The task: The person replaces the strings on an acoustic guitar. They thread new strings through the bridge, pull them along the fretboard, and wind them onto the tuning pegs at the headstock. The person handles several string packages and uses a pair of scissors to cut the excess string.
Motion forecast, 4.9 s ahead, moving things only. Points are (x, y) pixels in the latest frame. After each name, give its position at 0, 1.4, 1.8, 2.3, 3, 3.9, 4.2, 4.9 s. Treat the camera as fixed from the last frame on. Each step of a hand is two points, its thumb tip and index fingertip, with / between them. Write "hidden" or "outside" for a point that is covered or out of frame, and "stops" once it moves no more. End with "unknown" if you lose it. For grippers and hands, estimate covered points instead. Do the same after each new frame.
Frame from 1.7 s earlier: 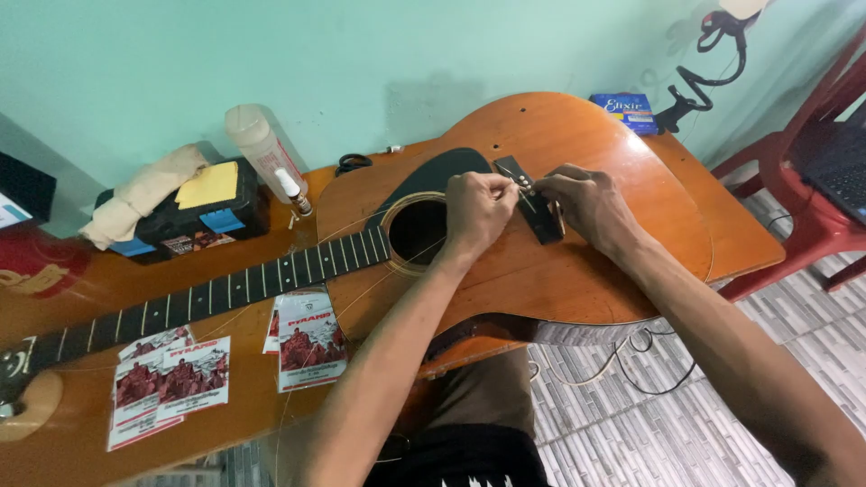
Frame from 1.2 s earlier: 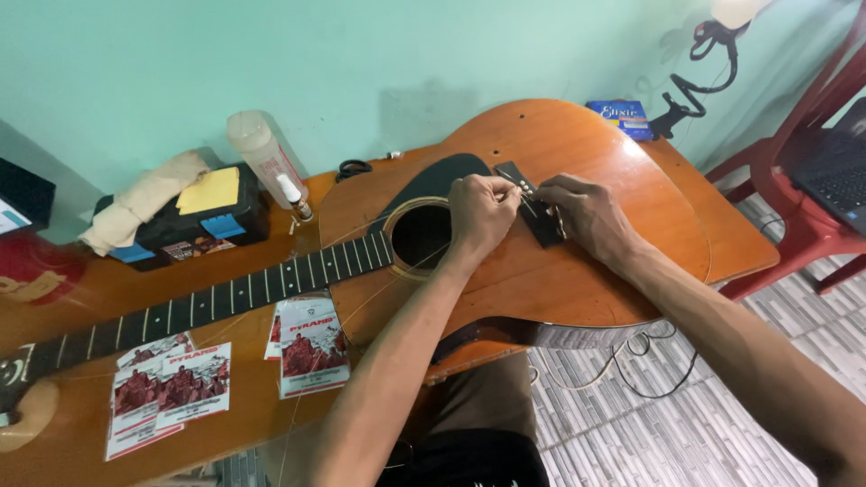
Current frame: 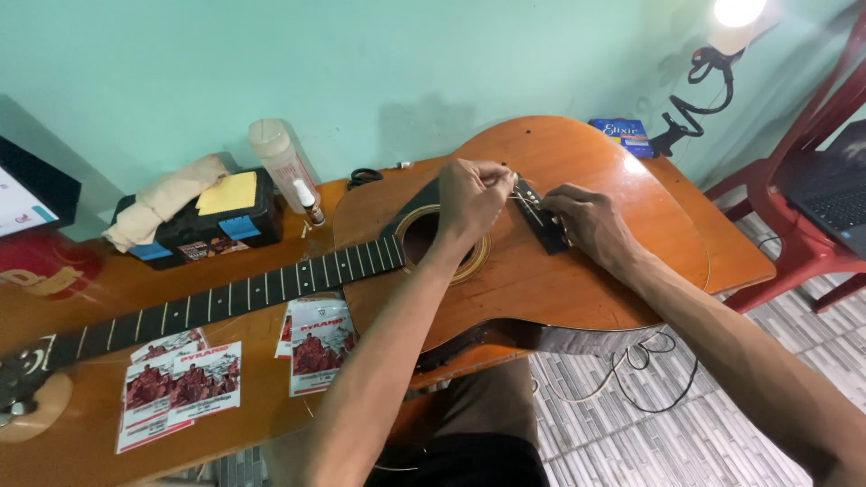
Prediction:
long uncoiled guitar string: (511, 193) (502, 237) (480, 271) (478, 273) (477, 203) (288, 220) (310, 257) (298, 245)
left hand: (509, 178)/(520, 189) (496, 203)/(498, 208) (512, 192)/(508, 203) (537, 201)/(523, 218) (470, 204)/(466, 216) (132, 244)/(149, 243) (189, 284)/(201, 284) (243, 238)/(267, 219)
right hand: (554, 203)/(539, 209) (535, 197)/(536, 190) (530, 184)/(529, 191) (542, 191)/(545, 195) (535, 199)/(534, 195) (551, 193)/(554, 203) (564, 213)/(579, 211) (616, 222)/(603, 205)

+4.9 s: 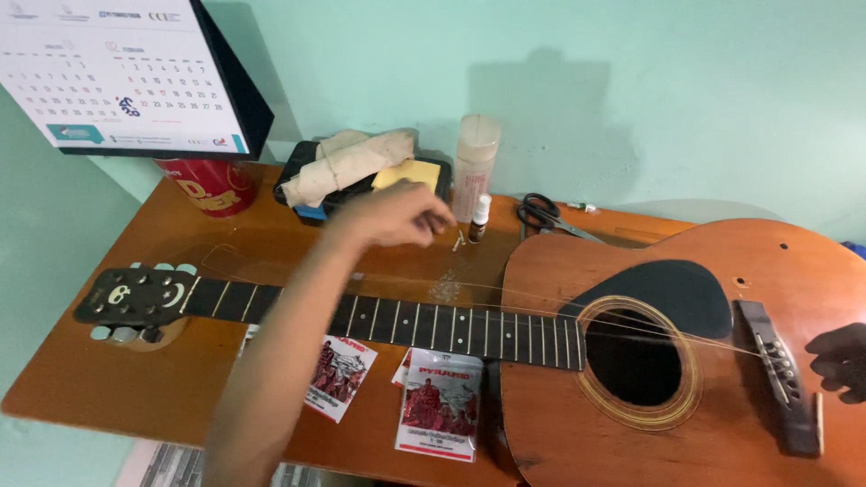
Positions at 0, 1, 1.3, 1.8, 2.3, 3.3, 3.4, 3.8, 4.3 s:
red and white Pyramid string packet: (403, 368) (403, 368) (403, 368) (403, 368) (403, 368) (406, 343) (401, 342) (380, 332) (300, 385)
small white bridge pin: (459, 241) hidden hidden (598, 306) hidden hidden (636, 302) stops
left hand: (425, 241)/(453, 227) (470, 207)/(471, 204) (475, 205)/(468, 218) (611, 347)/(595, 350) (407, 387)/(405, 375) (449, 383)/(402, 327) (449, 373)/(399, 329) (402, 357)/(388, 345) (320, 415)/(296, 419)
right hand: (817, 368)/(804, 337) (742, 359)/(743, 353) (655, 350)/(654, 338) (609, 349)/(610, 335) (634, 333)/(627, 341) (633, 329)/(626, 321) (639, 329)/(655, 302) (623, 342)/(627, 330) (634, 355)/(620, 355)

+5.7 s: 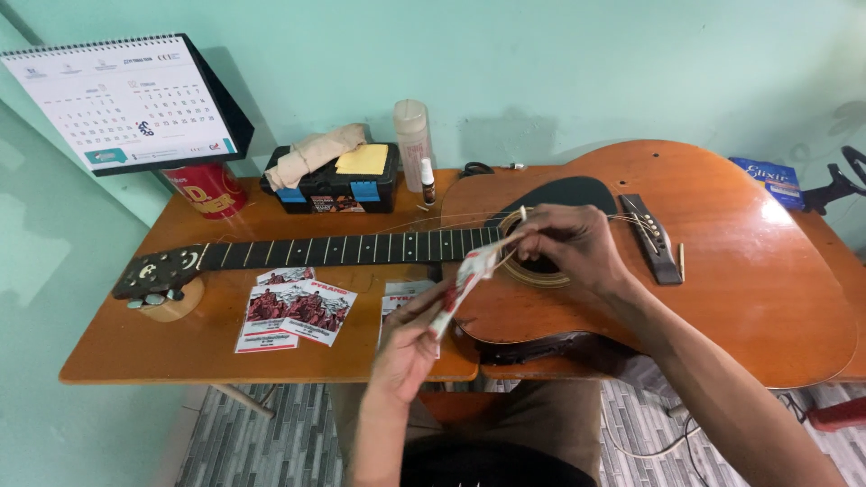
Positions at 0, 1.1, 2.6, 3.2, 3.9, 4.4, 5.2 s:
red and white Pyramid string packet: (467, 281) (297, 308) (304, 307) stops
small white bridge pin: (522, 212) (518, 212) (515, 214) (523, 211) (548, 179) (542, 184) (541, 183)
left hand: (441, 318)/(444, 287) (297, 316)/(284, 296) (471, 242)/(494, 243) (474, 247)/(494, 245) (476, 249)/(494, 244) (486, 255)/(500, 249) (488, 257)/(502, 242)
right hand: (510, 243)/(514, 246) (506, 240)/(508, 239) (515, 232)/(507, 236) (530, 216)/(517, 217) (544, 200)/(535, 189) (541, 202)/(533, 200) (541, 205)/(534, 202)

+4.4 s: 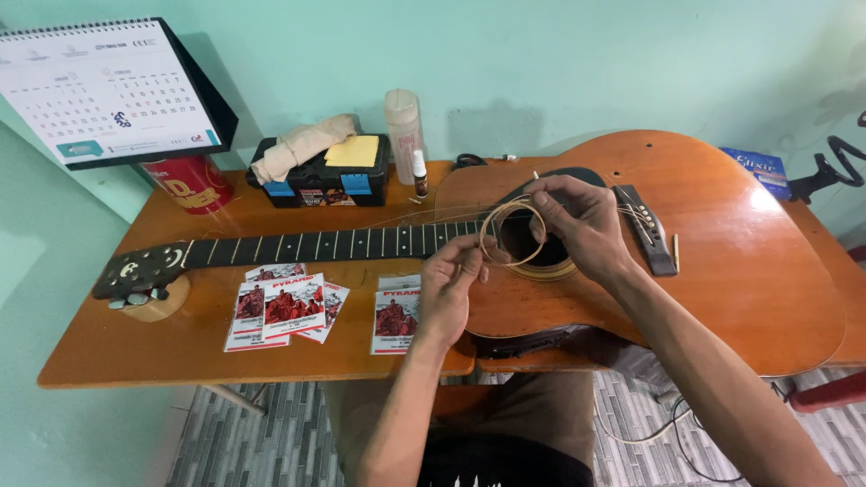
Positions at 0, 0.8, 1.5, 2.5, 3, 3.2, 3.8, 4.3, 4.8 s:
coiled bronze guitar string: (513, 233) (513, 234) (505, 233) (500, 230) (492, 230) (493, 226) (504, 229) (507, 238) (478, 206)
small white bridge pin: (536, 176) (535, 175) (530, 181) (526, 182) (515, 192) (518, 190) (533, 182) (528, 186) (531, 194)
left hand: (480, 249)/(494, 242) (481, 251)/(495, 236) (472, 243)/(485, 234) (471, 246)/(483, 243) (455, 243)/(468, 235) (456, 241)/(468, 229) (467, 241)/(480, 237) (474, 244)/(493, 229) (469, 233)/(467, 219)
right hand: (535, 195)/(526, 192) (535, 197)/(527, 195) (529, 207)/(519, 204) (515, 222)/(509, 199) (512, 224)/(506, 202) (512, 222)/(510, 200) (519, 212)/(515, 201) (514, 214)/(514, 196) (504, 231)/(496, 218)

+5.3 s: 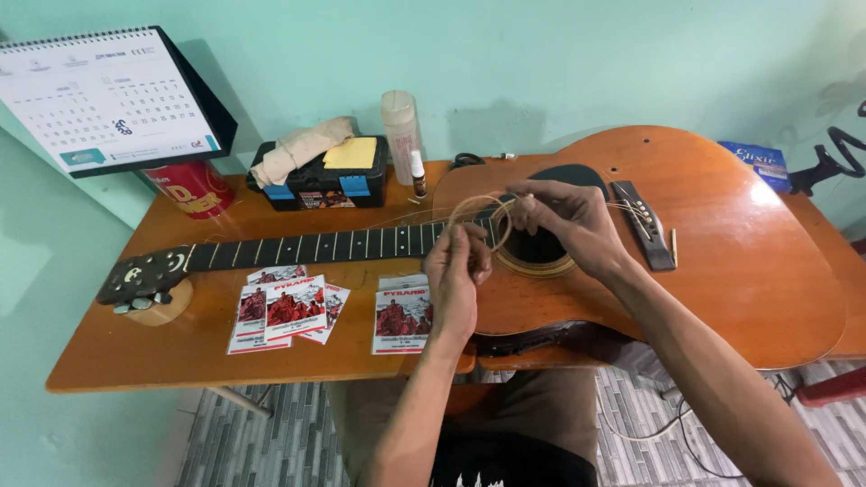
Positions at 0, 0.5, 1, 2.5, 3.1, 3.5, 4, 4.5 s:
coiled bronze guitar string: (480, 223) (491, 213) (494, 224) (502, 234) (506, 233) (506, 235) (506, 245) (508, 245)
left hand: (457, 231)/(485, 236) (470, 230)/(502, 238) (474, 223)/(481, 215) (474, 226)/(485, 217) (489, 228)/(495, 217) (495, 230)/(503, 221) (483, 226)/(494, 221) (487, 230)/(494, 221)
right hand: (521, 203)/(507, 186) (505, 214)/(506, 201) (509, 207)/(503, 205) (512, 214)/(509, 211) (511, 213)/(509, 205) (505, 217)/(503, 216) (522, 206)/(520, 206) (524, 202)/(519, 205)

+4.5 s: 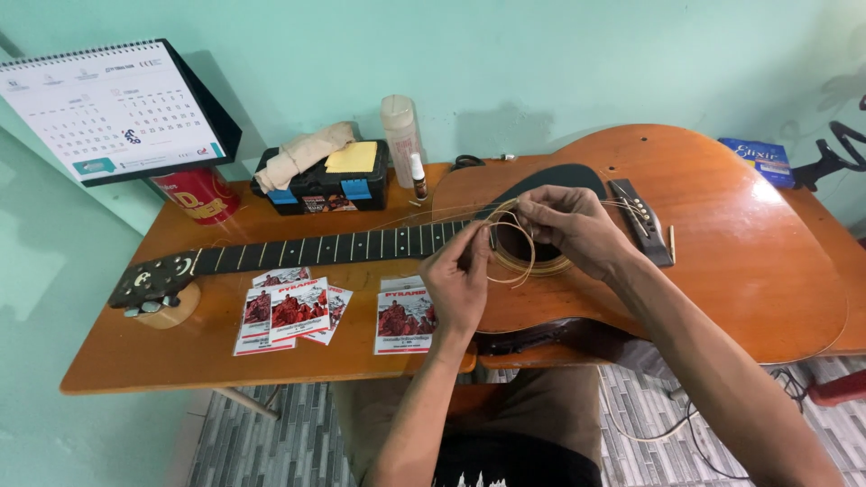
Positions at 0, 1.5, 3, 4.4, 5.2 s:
coiled bronze guitar string: (506, 246) (481, 222) (488, 217) (486, 207) (496, 230)
left hand: (484, 233)/(491, 223) (451, 223)/(462, 215) (456, 223)/(478, 225) (463, 221)/(476, 218) (474, 220)/(498, 222)

